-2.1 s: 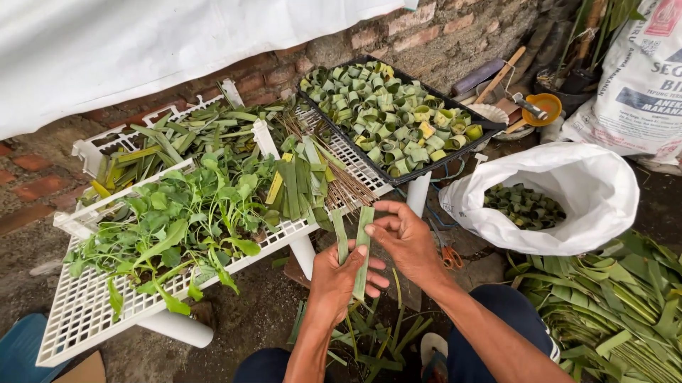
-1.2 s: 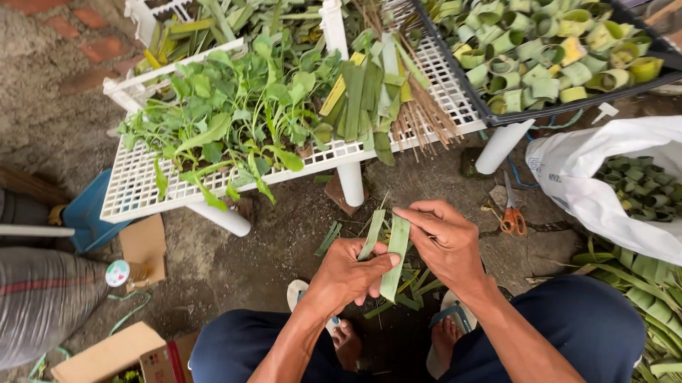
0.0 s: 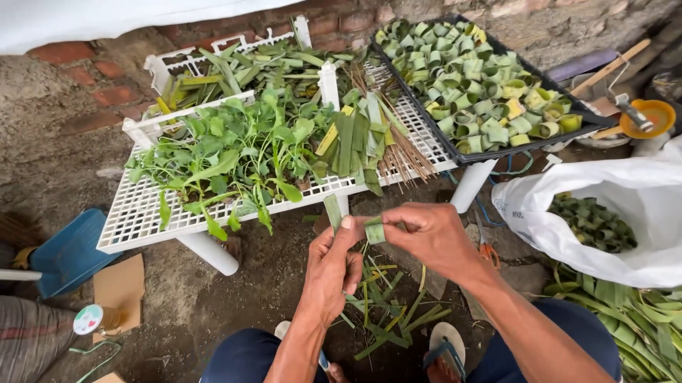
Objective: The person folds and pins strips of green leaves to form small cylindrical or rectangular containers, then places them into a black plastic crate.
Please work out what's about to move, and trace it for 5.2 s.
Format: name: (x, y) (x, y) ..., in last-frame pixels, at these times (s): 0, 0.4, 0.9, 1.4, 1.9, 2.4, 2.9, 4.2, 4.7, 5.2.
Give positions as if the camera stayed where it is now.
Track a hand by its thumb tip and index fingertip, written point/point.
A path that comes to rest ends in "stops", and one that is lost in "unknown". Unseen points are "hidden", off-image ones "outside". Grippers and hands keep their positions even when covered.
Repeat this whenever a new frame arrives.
green leaf strip rolled into a ring: (374, 231) (372, 239) (368, 241) (373, 234) (364, 225) (379, 224) (376, 230) (376, 228) (374, 220) (382, 220)
green leaf strip rolled into a ring: (334, 214) (334, 230) (327, 228) (333, 229) (336, 230) (368, 241) (332, 223) (335, 221) (357, 225) (366, 229)
thin brown pinning stick: hidden hidden hidden hidden hidden (466, 273) hidden hidden hidden (405, 291)
left hand: (352, 224)/(376, 221) (372, 245)/(358, 238) (367, 241)/(370, 240) (371, 238)/(376, 227) (362, 234)/(360, 221) (374, 236)/(380, 222) (371, 240)/(370, 232) (372, 238)/(381, 229) (366, 236)/(371, 225) (379, 229)/(382, 226)
right hand: (385, 228)/(377, 228) (378, 236)/(375, 223) (394, 225)/(372, 231) (402, 218)/(371, 215) (383, 244)/(374, 228) (390, 242)/(381, 228) (397, 242)/(391, 232) (391, 231)/(382, 231) (390, 230)/(381, 220) (390, 233)/(386, 233)

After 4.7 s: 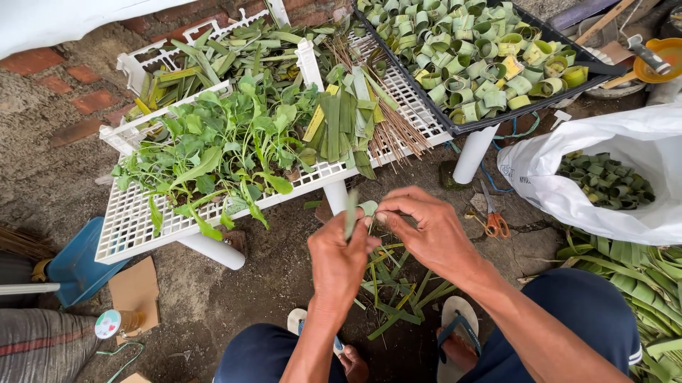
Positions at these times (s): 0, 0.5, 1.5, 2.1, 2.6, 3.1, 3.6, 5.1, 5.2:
green leaf strip rolled into a ring: (351, 215) (359, 220) (338, 211) (335, 197) (347, 203) (376, 216) (391, 224) stops
thin brown pinning stick: hidden (407, 279) (437, 256) hidden hidden (426, 212) (417, 217) (420, 210) (420, 210)
left hand: (361, 225)/(366, 214) (374, 218)/(377, 214) (374, 212)/(374, 210) (340, 210)/(345, 192) (347, 198)/(356, 194) (380, 209)/(388, 206) (413, 236)/(412, 236) (413, 245)/(412, 240) (414, 245)/(413, 241)
right hand: (386, 218)/(375, 209) (387, 220)/(383, 220) (412, 194)/(406, 201) (471, 58)/(474, 74) outside (438, 153)/(423, 143) (424, 163)/(414, 155) (435, 161)/(423, 149) (434, 161)/(421, 149)

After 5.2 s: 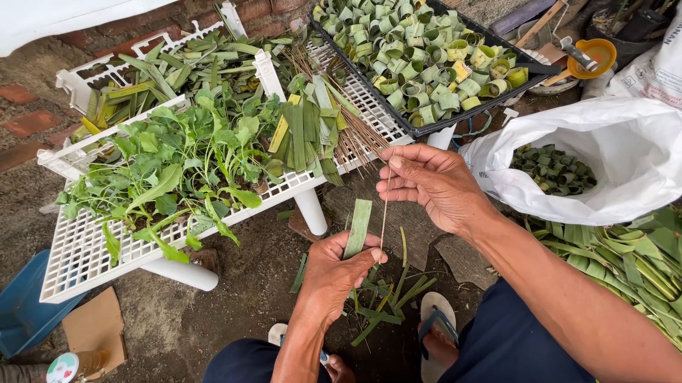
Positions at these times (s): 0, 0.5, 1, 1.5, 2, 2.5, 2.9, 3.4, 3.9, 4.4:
green leaf strip rolled into a ring: (357, 234) (349, 242) (358, 244) (348, 221) (346, 219) (352, 220) (349, 233) (347, 233) (345, 227) (324, 212)
thin brown pinning stick: (385, 215) (404, 216) hidden hidden hidden hidden hidden hidden hidden hidden
left hand: (382, 249)/(381, 245) (350, 225)/(362, 230) (355, 226)/(368, 230) (336, 220)/(352, 218) (341, 231)/(339, 203) (332, 236)/(349, 208) (336, 220)/(348, 220) (342, 233)/(349, 235) (343, 229)/(348, 218) (321, 223)/(323, 210)
right hand: (393, 167)/(381, 156) (393, 164)/(379, 156) (366, 201)/(354, 200) (355, 213)/(344, 209) (353, 219)/(350, 208) (357, 217)/(357, 215) (358, 225)/(348, 219) (355, 230)/(352, 228) (356, 214)/(344, 216) (349, 227)/(336, 209)

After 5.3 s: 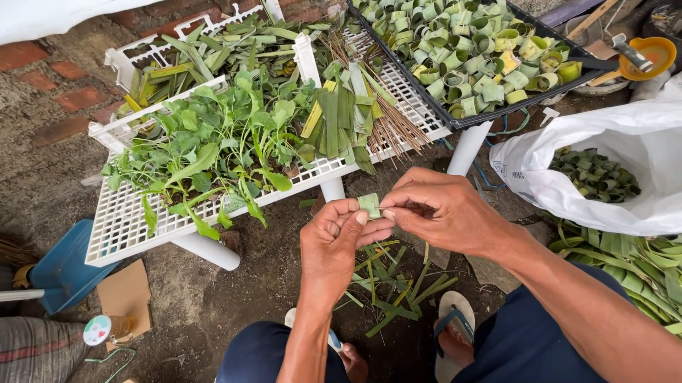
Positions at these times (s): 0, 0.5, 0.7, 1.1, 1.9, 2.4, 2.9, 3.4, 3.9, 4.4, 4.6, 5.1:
green leaf strip rolled into a ring: (369, 206) (374, 209) (372, 213) (366, 207) (422, 204) (417, 33) hidden hidden hidden hidden hidden hidden
left hand: (364, 213)/(370, 206) (370, 217)/(378, 211) (370, 220)/(380, 213) (367, 217)/(372, 212) (422, 216)/(429, 217) (411, 43)/(415, 37) outside outside (307, 161)/(314, 156) (245, 193)/(259, 191) (215, 208)/(231, 205) (239, 189)/(253, 192)
right hand: (395, 213)/(386, 211) (387, 206)/(382, 211) (385, 211)/(378, 215) (382, 213)/(376, 212) (426, 213)/(423, 215) (494, 179)/(481, 177) (482, 189)/(470, 192) (513, 163)/(497, 157) (408, 152)/(408, 155) (324, 128)/(346, 122) (320, 140)/(334, 130) (335, 120)/(347, 125)

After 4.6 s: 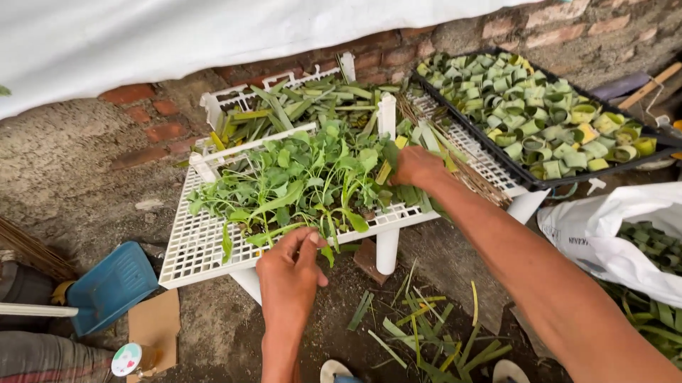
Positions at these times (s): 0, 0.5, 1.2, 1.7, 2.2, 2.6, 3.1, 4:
bunch of green leaf strips: (392, 162) (411, 168) (446, 222) (410, 201) (396, 190) (402, 197) (412, 210) (431, 217)
left hand: (315, 238)/(326, 237) (340, 223)/(350, 227) (453, 164)/(475, 180) (406, 160)/(423, 183) (385, 169)/(411, 193) (386, 179)/(418, 201) (401, 184)/(428, 208) (469, 226)/(466, 229)
right hand: (392, 186)/(405, 178) (409, 169)/(422, 174) (450, 236)/(435, 234) (450, 247)/(433, 242) (456, 271)/(444, 263) (444, 262)/(441, 266) (460, 263)/(473, 274) (488, 204)/(475, 181)

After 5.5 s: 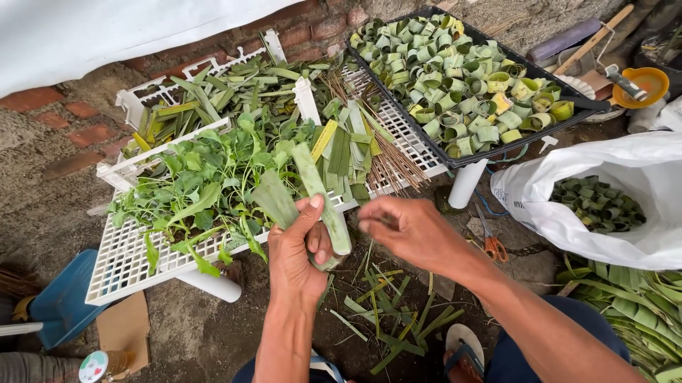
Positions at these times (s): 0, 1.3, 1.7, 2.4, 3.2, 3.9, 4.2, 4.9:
bunch of green leaf strips: (290, 213) (349, 221) (335, 213) (314, 213) (304, 210) (306, 205) (313, 202) (354, 207)
pale green leaf strip: (322, 199) (375, 218) (372, 226) (358, 223) (348, 207) (348, 200) (348, 192) (367, 189)
left hand: (318, 202)/(315, 203) (367, 223)/(371, 196) (363, 217)/(366, 216) (358, 224)/(353, 224) (348, 211)/(346, 201) (346, 206)/(342, 197) (349, 195)/(343, 181) (358, 204)/(362, 188)
right hand: (372, 238)/(361, 228) (379, 220)/(379, 209) (379, 223)/(370, 214) (365, 218)/(350, 212) (404, 151)/(360, 177) (377, 185)/(356, 183) (377, 207)/(359, 185) (385, 208)/(368, 203)

